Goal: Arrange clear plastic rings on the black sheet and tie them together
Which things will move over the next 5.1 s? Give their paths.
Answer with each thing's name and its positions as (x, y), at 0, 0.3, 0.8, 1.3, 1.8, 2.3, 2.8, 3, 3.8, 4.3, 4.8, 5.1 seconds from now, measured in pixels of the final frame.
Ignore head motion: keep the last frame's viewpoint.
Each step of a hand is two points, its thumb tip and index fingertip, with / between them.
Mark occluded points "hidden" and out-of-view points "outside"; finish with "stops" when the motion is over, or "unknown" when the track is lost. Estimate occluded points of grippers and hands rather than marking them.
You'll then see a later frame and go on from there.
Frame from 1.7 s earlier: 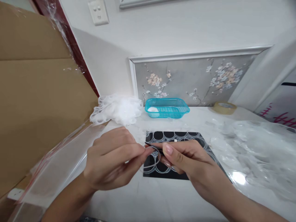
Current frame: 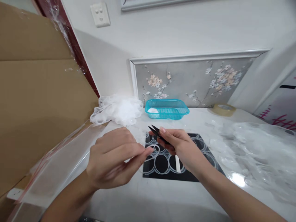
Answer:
blue and black thread snips: (163, 137) (167, 136) (175, 150) (164, 153) (163, 154) (164, 154) (164, 154) (164, 154) (164, 156) (166, 156) stops
clear plastic ring: (151, 153) (151, 157) (153, 159) (156, 163) (154, 161) stops
left hand: (148, 147)/(149, 157) (149, 149)/(149, 156) (148, 152)/(152, 156) (148, 153)/(152, 155) (146, 150)/(150, 154) (146, 152)/(148, 155) (146, 152)/(148, 155) (146, 152)/(150, 155) (146, 152)/(147, 158) (146, 151)/(146, 161) (148, 151)/(146, 159) (149, 150)/(146, 157)
right hand: (158, 129)/(150, 141) (162, 134)/(150, 137) (154, 159)/(157, 159) (163, 142)/(175, 172) (162, 143)/(176, 170) (162, 144)/(176, 169) (163, 144)/(176, 172) (163, 145)/(179, 171) (162, 147)/(178, 175) (161, 145)/(179, 171) (167, 145)/(171, 173) (165, 145)/(181, 171)

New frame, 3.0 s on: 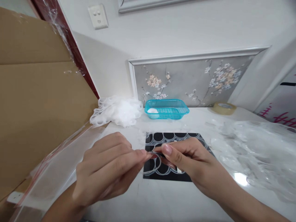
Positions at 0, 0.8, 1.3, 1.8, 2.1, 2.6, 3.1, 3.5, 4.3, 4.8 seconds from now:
left hand: (144, 153)/(148, 157) (144, 153)/(145, 160) (144, 153)/(145, 163) (146, 153)/(144, 160) (147, 151)/(144, 159) (146, 153)/(144, 162) (147, 154)/(144, 162) (146, 155)/(145, 162) stops
right hand: (161, 146)/(178, 172) (161, 148)/(177, 177) (160, 146)/(178, 172) (166, 146)/(170, 174) (163, 147)/(180, 173) (162, 146)/(181, 171) (162, 146)/(180, 171) (162, 146)/(179, 173) (161, 145)/(182, 168) (161, 147)/(184, 167)

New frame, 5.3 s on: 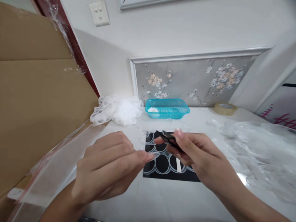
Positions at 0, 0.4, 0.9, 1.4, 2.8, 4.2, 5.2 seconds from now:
blue and black thread snips: (172, 140) (177, 151) (180, 154) (181, 151) (183, 154) (179, 158) (179, 160)
clear plastic ring: (153, 156) (155, 159) (157, 160) (157, 163) (157, 166) (154, 164) (152, 162)
left hand: (145, 153)/(148, 162) (145, 154)/(149, 163) (148, 158)/(157, 160) (149, 158)/(156, 163) (152, 158)/(150, 164) (148, 157)/(144, 163) (149, 161)/(146, 167)
right hand: (171, 132)/(159, 153) (155, 167)/(157, 163) (156, 168)/(160, 167) (159, 164)/(165, 167) (159, 165)/(162, 164) (165, 160)/(151, 155) (164, 161)/(152, 157)

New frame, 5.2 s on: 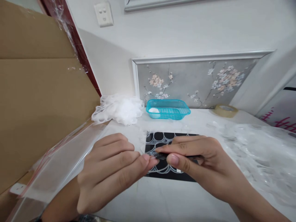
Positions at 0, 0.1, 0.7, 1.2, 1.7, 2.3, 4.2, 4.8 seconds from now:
blue and black thread snips: (179, 157) (179, 157) (179, 158) (179, 158) (179, 159) (179, 159) hidden (130, 138)
clear plastic ring: (154, 158) (154, 158) (154, 159) (154, 160) (154, 160) (155, 161) (161, 142) (178, 138)
white craft knife: hidden hidden hidden hidden hidden hidden (189, 149) (198, 148)
left hand: (151, 158)/(148, 164) (152, 157)/(149, 161) (153, 161)/(150, 163) (154, 158)/(150, 165) (157, 160)/(151, 166) (149, 170)/(150, 167) (157, 131)/(162, 132) (177, 135)/(175, 137)

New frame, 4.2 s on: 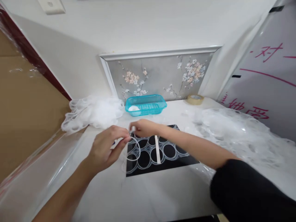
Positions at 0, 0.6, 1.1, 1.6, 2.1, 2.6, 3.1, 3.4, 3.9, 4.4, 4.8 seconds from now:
clear plastic ring: (131, 149) (154, 136) (158, 148) (177, 134) (179, 132) (182, 146) (165, 158) (164, 158) (159, 160) (160, 160) (161, 145)
white craft knife: (157, 149) (169, 144) (167, 131) (204, 128) (195, 127) (191, 136) (171, 146) (171, 147) (173, 157) (174, 165) (173, 137)
left hand: (127, 138)/(131, 139) (153, 134)/(151, 136) (157, 140)/(156, 142) (164, 166)/(164, 158) (174, 136)/(174, 137) (163, 167)/(162, 159) (162, 185)/(163, 170) (162, 185)/(163, 171) (158, 170)/(158, 164) (161, 177)/(162, 165) (161, 176)/(161, 165)

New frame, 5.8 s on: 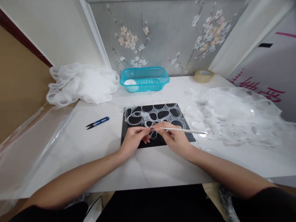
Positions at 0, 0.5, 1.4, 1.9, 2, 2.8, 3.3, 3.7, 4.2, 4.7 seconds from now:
clear plastic ring: (152, 129) (152, 130) (152, 131) (155, 127) (153, 127) (150, 130) (151, 127) (150, 136) (160, 116) (161, 129)
white craft knife: (180, 130) (178, 123) (175, 135) (183, 115) (179, 118) (173, 138) (187, 104) (244, 78) (250, 70) (236, 84)
net of linked clear plastic rings: (153, 118) (153, 119) (153, 119) (152, 120) (152, 119) (154, 119) (154, 119) (154, 122) (166, 128) (164, 127)
left hand: (151, 129)/(152, 134) (151, 129)/(152, 133) (152, 130)/(153, 133) (152, 129)/(153, 132) (153, 128)/(153, 132) (150, 130)/(151, 132) (150, 134)/(149, 137) (147, 141)/(144, 145) (162, 114)/(165, 109) (156, 125)/(157, 134)
right hand: (158, 129)/(152, 130) (157, 127)/(153, 128) (157, 132)/(150, 134) (161, 119)/(159, 121) (159, 122)/(157, 124) (155, 133)/(148, 135) (181, 102)/(178, 105) (202, 83)/(200, 87) (191, 97)/(180, 103) (191, 106)/(180, 113)

